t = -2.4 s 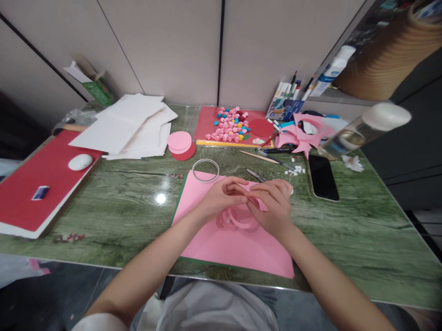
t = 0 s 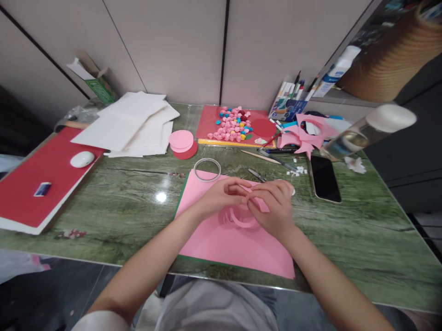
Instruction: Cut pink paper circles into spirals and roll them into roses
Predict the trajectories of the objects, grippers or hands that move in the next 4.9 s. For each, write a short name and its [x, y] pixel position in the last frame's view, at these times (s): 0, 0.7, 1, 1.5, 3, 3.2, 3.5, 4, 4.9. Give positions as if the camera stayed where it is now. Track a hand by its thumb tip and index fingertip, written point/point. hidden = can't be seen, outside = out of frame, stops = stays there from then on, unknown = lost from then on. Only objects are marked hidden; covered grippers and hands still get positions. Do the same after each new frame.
pink paper spiral: [241, 208] [243, 207] [246, 204] [247, 203] [251, 203] [249, 202] [251, 202] [250, 202] [253, 206]
left hand: [249, 202]/[251, 188] [250, 204]/[251, 186] [249, 200]/[250, 184] [251, 204]/[251, 185] [252, 206]/[252, 186] [250, 202]/[252, 186] [251, 201]/[251, 185] [251, 203]/[251, 185] [254, 211]/[253, 192]

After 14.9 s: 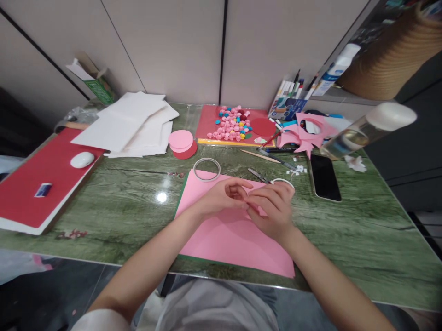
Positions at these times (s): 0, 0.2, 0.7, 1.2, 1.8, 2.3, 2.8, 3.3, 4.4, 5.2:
left hand: [250, 209]/[252, 189] [249, 208]/[253, 188] [248, 206]/[251, 189] [251, 212]/[254, 191] [248, 207]/[252, 190] [248, 203]/[251, 187] [248, 201]/[250, 187] [250, 200]/[250, 186] [251, 202]/[250, 186] [247, 200]/[249, 185]

